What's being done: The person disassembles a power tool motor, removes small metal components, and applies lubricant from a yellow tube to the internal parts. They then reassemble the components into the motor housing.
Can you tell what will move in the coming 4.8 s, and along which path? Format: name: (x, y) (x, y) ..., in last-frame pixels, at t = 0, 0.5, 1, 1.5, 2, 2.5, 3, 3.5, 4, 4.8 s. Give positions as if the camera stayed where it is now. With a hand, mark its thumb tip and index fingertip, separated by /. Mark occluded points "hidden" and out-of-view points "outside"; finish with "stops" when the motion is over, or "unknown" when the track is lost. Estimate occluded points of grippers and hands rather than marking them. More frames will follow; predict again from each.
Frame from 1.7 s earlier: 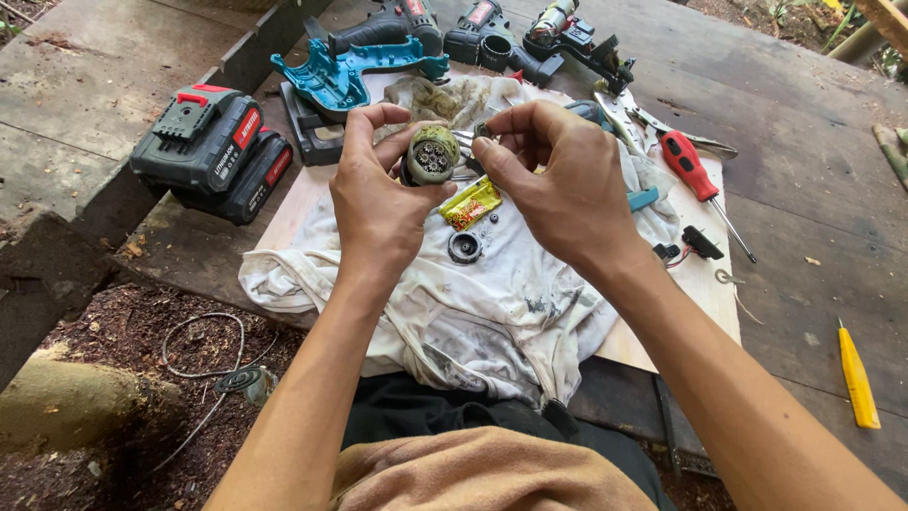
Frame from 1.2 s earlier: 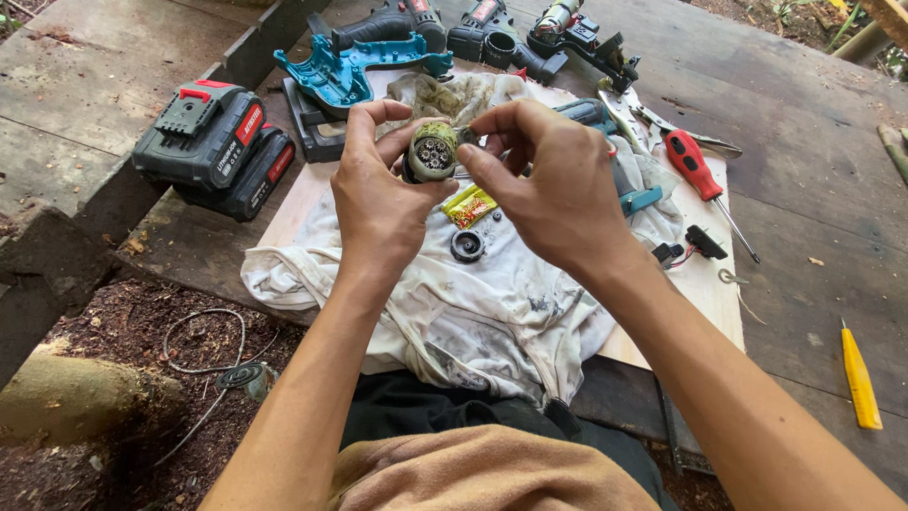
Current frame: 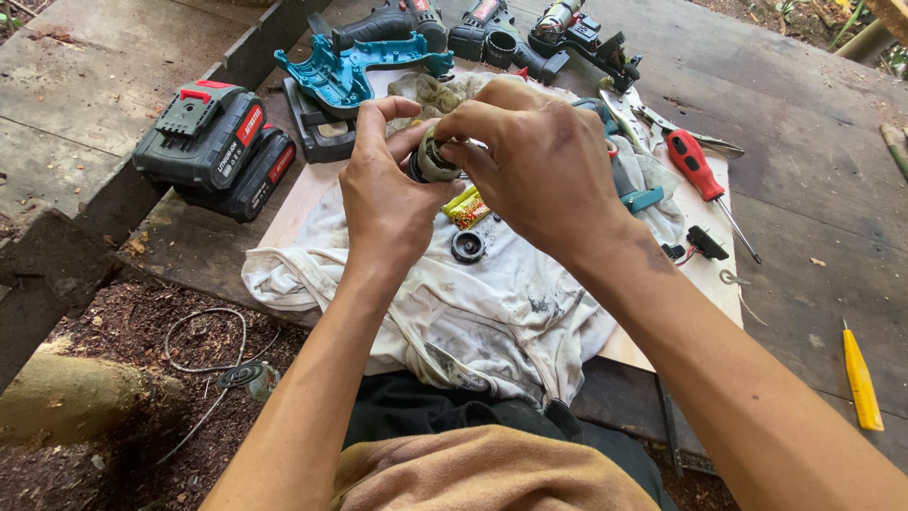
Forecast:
drill gearbox with black chuck: (431, 158) (432, 156) (433, 153) (432, 152) (441, 145) (434, 136) (436, 134) (422, 167) (407, 141) (407, 141)
yellow lubricant sachet: (467, 209) (467, 209) (467, 209) (467, 209) (467, 209) (467, 209) (467, 209) (467, 209) (467, 209) (501, 191)
round metal gear carrier plate: (441, 149) (443, 146) (442, 144) (442, 142) (444, 138) (429, 132) (425, 130) hidden hidden hidden
left hand: (467, 180)/(410, 110) (468, 178)/(409, 108) (467, 172)/(409, 105) (470, 169)/(412, 99) (470, 172)/(409, 102) (455, 160)/(411, 98) (440, 152)/(430, 102) (424, 188)/(467, 169) (434, 199)/(462, 188) (470, 181)/(463, 179)
right hand: (446, 147)/(445, 128) (447, 148)/(455, 128) (452, 145)/(446, 120) (452, 144)/(452, 123) (457, 135)/(456, 118) (509, 119)/(501, 99) (505, 193)/(511, 182) (506, 195)/(513, 181) (507, 196)/(512, 183) (500, 214)/(512, 187)

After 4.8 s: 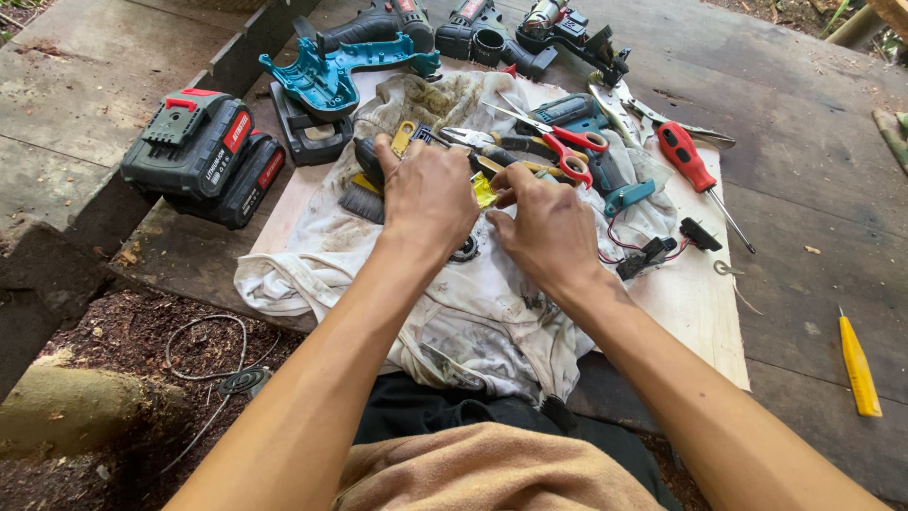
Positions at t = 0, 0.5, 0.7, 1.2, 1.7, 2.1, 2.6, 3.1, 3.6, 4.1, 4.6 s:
yellow lubricant sachet: (482, 190) (480, 196) (479, 197) (488, 147) (486, 151) (481, 154) stops
left hand: (458, 182)/(452, 180) (454, 179)/(458, 182) (462, 195)/(455, 191) (469, 136)/(463, 137) (490, 153)/(485, 136) (482, 158)/(471, 136) (478, 162)/(473, 141) (481, 164)/(474, 134) (485, 158)/(478, 139) (489, 171)/(476, 140) (487, 172)/(479, 140)
right hand: (490, 214)/(500, 186) (491, 211)/(500, 184) (495, 208)/(505, 182) (529, 158)/(536, 141) (537, 144)/(516, 131) (523, 159)/(501, 162) (515, 171)/(499, 171) stops

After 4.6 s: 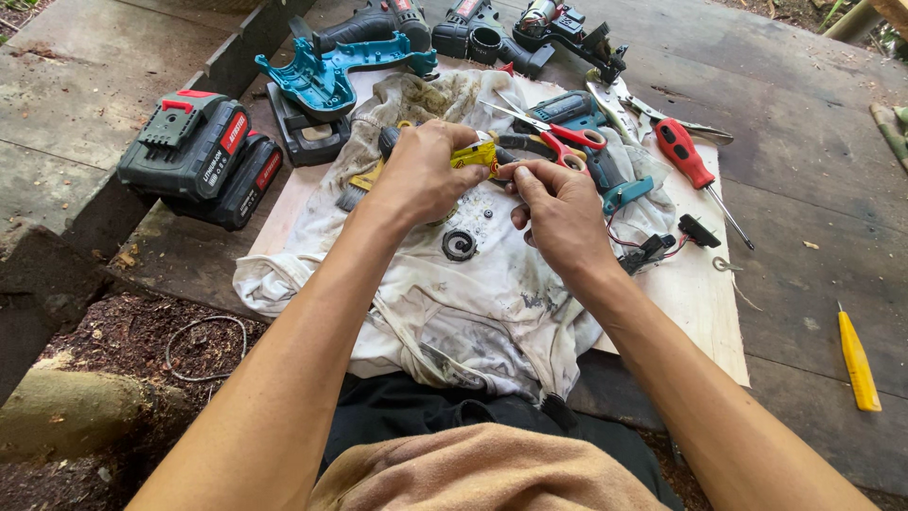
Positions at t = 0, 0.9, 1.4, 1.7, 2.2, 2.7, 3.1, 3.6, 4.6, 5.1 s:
small metal planet gear: (488, 214) hidden hidden hidden hidden (475, 141) (473, 156) (478, 158) (470, 150) (472, 152)
left hand: (486, 172)/(478, 139) (444, 145)/(467, 130) (479, 165)/(484, 141) (478, 163)/(481, 138) (471, 147)/(465, 141) (473, 151)/(473, 149) (475, 162)/(468, 154) (478, 163)/(470, 160) (463, 158)/(460, 151) (470, 161)/(475, 162)
right hand: (517, 171)/(498, 174) (488, 215)/(512, 187) (494, 184)/(533, 168) (496, 160)/(502, 163) (530, 135)/(501, 141) (514, 132)/(484, 139) (509, 136)/(480, 143) (511, 142)/(481, 153) (517, 146)/(483, 151) (508, 148)/(477, 150)

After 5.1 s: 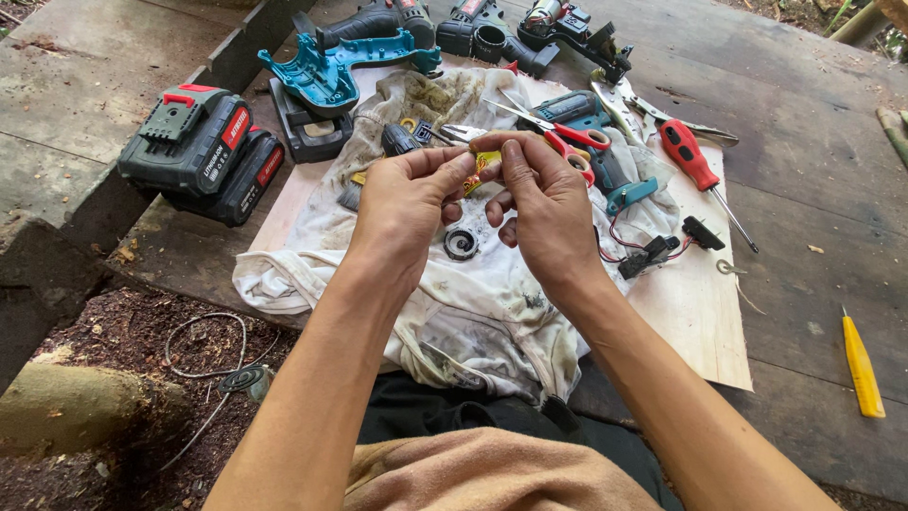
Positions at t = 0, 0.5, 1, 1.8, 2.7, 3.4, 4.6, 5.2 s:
left hand: (470, 159)/(474, 160) (469, 155)/(477, 159) (466, 162)/(471, 160) (456, 158)/(462, 161) (452, 159)/(457, 165) (448, 163)/(451, 169) (442, 204)/(439, 208) (406, 236)/(399, 236)
right hand: (508, 146)/(477, 148) (513, 148)/(483, 151) (513, 150)/(482, 155) (507, 153)/(477, 153) (505, 162)/(476, 157) (491, 166)/(465, 157) (498, 183)/(489, 176) (477, 223)/(490, 187)

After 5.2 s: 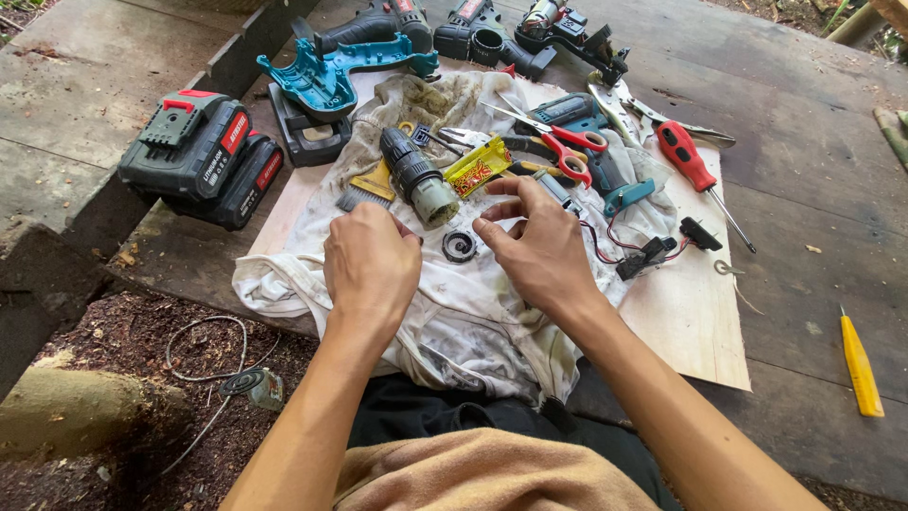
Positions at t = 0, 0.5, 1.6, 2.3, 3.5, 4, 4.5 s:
small metal planet gear: (461, 246) (461, 246) hidden (471, 162) (470, 168) (467, 165) (475, 179)
left hand: (407, 237)/(400, 238) (420, 221)/(416, 221) (448, 226)/(454, 234) (466, 161)/(470, 181) (464, 170)/(454, 178) (461, 167)/(456, 169) (476, 187)/(470, 189)
right hand: (477, 224)/(490, 188) (482, 223)/(494, 191) (486, 215)/(498, 184) (508, 161)/(478, 160) (508, 167)/(478, 166) (506, 168)/(476, 165) (485, 185)/(482, 178)

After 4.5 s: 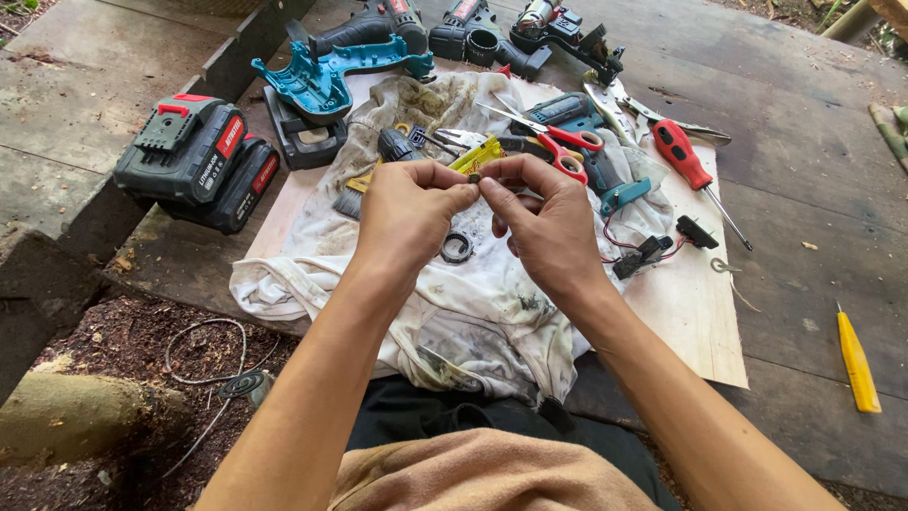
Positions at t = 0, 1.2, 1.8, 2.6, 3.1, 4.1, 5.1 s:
metal ring gear: (455, 247) (455, 247) (455, 247) (455, 247) (455, 247) (473, 227) (486, 224)
left hand: (475, 187)/(469, 189) (465, 176)/(470, 197) (468, 181)/(477, 189) (464, 181)/(468, 197) (442, 196)/(439, 205) (435, 232)/(430, 239) (419, 224)/(414, 222)
right hand: (484, 185)/(481, 178) (486, 187)/(476, 174) (487, 185)/(475, 176) (493, 195)/(479, 188) (475, 232)/(473, 198) (464, 232)/(506, 178) (465, 259)/(482, 246)

